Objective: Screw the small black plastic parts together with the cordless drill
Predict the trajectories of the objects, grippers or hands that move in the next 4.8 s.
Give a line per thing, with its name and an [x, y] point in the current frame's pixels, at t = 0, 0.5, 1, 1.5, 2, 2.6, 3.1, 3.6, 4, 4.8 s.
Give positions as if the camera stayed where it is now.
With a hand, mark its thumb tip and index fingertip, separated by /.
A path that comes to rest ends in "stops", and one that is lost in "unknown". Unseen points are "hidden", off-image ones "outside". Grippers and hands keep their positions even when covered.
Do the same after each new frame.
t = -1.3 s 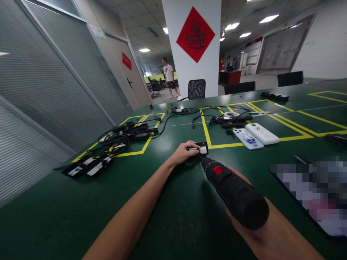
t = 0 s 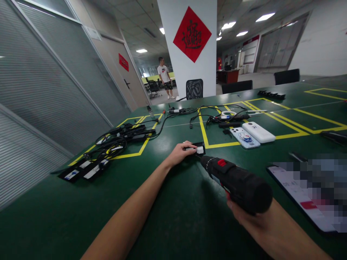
right hand: [230, 201]/[224, 182] [232, 199]/[225, 181] [231, 201]/[224, 171] [232, 199]/[224, 175] [232, 200]/[225, 184] [232, 201]/[224, 179] [232, 202]/[224, 176] [233, 202]/[224, 175] [235, 205]/[223, 178] [232, 199]/[225, 189]

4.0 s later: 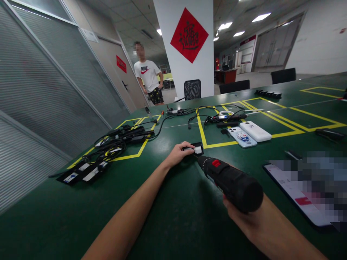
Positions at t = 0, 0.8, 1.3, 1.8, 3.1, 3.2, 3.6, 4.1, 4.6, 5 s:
right hand: [231, 202]/[219, 177] [228, 197]/[221, 188] [228, 196]/[221, 189] [227, 197]/[223, 187] stops

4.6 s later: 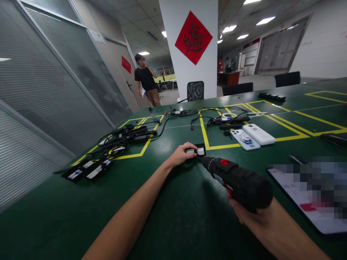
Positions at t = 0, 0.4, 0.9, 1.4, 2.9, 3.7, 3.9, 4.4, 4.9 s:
black and red cordless drill: [239, 181] [239, 181] [239, 181] [237, 180] [214, 185] [214, 189] stops
right hand: [232, 198]/[227, 189] [232, 199]/[227, 188] [232, 199]/[227, 188] [234, 202]/[228, 192] [219, 206]/[222, 173] [201, 155]/[198, 155] [201, 154]/[198, 154] [201, 149]/[198, 145] [198, 150]/[197, 151]

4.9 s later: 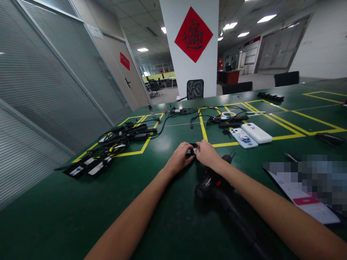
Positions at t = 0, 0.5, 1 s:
right hand: [197, 148]/[196, 149] [192, 147]/[186, 143] unknown

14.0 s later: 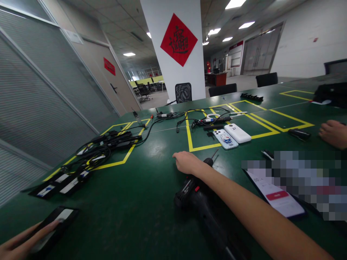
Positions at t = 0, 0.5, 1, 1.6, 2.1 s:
black plastic part with white label: hidden [132, 177] [177, 154] [179, 157] [178, 158]
right hand: [177, 161]/[173, 158] [170, 167]/[171, 154] [177, 166]/[179, 151] [182, 167]/[179, 151] [182, 164]/[179, 148]

